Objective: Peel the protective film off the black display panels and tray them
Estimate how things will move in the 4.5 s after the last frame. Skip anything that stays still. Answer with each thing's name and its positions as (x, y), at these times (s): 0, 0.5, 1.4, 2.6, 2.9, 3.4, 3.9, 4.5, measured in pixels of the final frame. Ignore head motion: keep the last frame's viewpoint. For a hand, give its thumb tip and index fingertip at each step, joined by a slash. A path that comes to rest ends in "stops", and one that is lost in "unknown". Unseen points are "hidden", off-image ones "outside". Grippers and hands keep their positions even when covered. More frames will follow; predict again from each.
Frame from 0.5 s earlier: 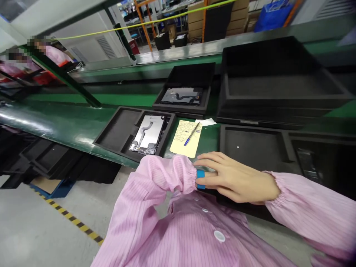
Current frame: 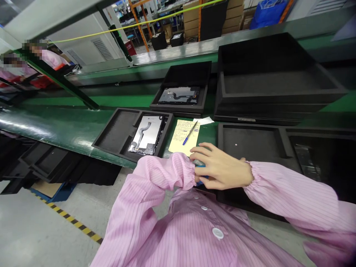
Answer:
right hand: (199, 176)/(199, 174) (207, 161)/(207, 158) (215, 156)/(223, 150) (216, 154)/(214, 149) (213, 154)/(212, 145) (211, 154)/(209, 147) (206, 155)/(206, 150) (200, 167)/(202, 150)

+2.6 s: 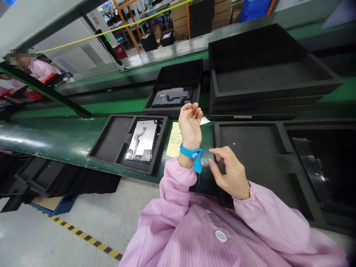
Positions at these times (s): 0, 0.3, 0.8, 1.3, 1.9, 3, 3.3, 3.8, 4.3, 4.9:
left hand: (191, 111)/(190, 107) (197, 108)/(202, 108) (194, 110)/(194, 108) (184, 111)/(179, 109) (177, 125)/(177, 136) (180, 125)/(174, 137) (182, 122)/(176, 128) (186, 121)/(183, 130) (187, 120)/(185, 121) (179, 113)/(178, 115)
right hand: (212, 161)/(209, 155) (208, 160)/(207, 151) (207, 160)/(204, 153) (202, 162)/(201, 158) (195, 178)/(197, 158) (208, 180)/(205, 179) (199, 177)/(205, 170) (205, 171)/(207, 166) (211, 180)/(204, 185) (200, 169)/(210, 157)

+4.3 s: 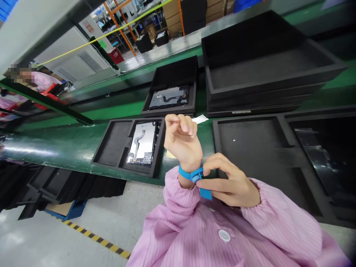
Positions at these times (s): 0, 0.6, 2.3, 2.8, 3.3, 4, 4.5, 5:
black display panel with clear film: (329, 160) (329, 160) outside (319, 153) (245, 115) (258, 166) hidden (255, 183)
left hand: (178, 121)/(175, 124) (169, 115)/(168, 118) (226, 136)/(233, 135) (178, 127)/(179, 125) (230, 138)/(209, 116) (232, 151)/(220, 126) (246, 199)/(206, 122) (195, 170)/(178, 140)
right hand: (207, 181)/(200, 187) (196, 170)/(207, 156) (317, 134)/(313, 117) unknown

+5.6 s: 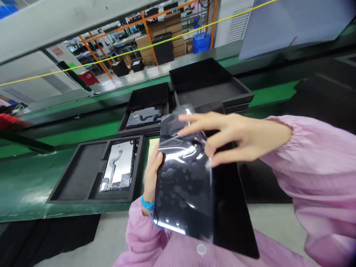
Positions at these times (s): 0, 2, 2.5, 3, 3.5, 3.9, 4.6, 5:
black display panel with clear film: (200, 182) (17, 161) (85, 169) (77, 175) stops
black two-slot foam tray: (259, 182) (259, 182) (259, 182) (241, 105) (235, 80) (195, 99) (137, 97) (112, 102)
left hand: (161, 151)/(162, 137) (10, 167)/(8, 166) (81, 158)/(79, 157) (147, 172)/(150, 161) (192, 163)/(193, 155) (155, 142)/(152, 133) (142, 155)/(141, 147) (139, 131)/(138, 129)

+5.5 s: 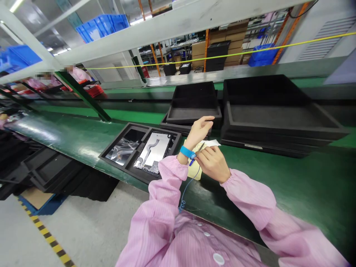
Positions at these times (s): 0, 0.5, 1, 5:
left hand: (212, 123)/(215, 119) (203, 107)/(218, 96) (191, 106)/(213, 91) unknown
right hand: (194, 155)/(198, 157) (195, 170)/(200, 180) (196, 180)/(208, 194) outside

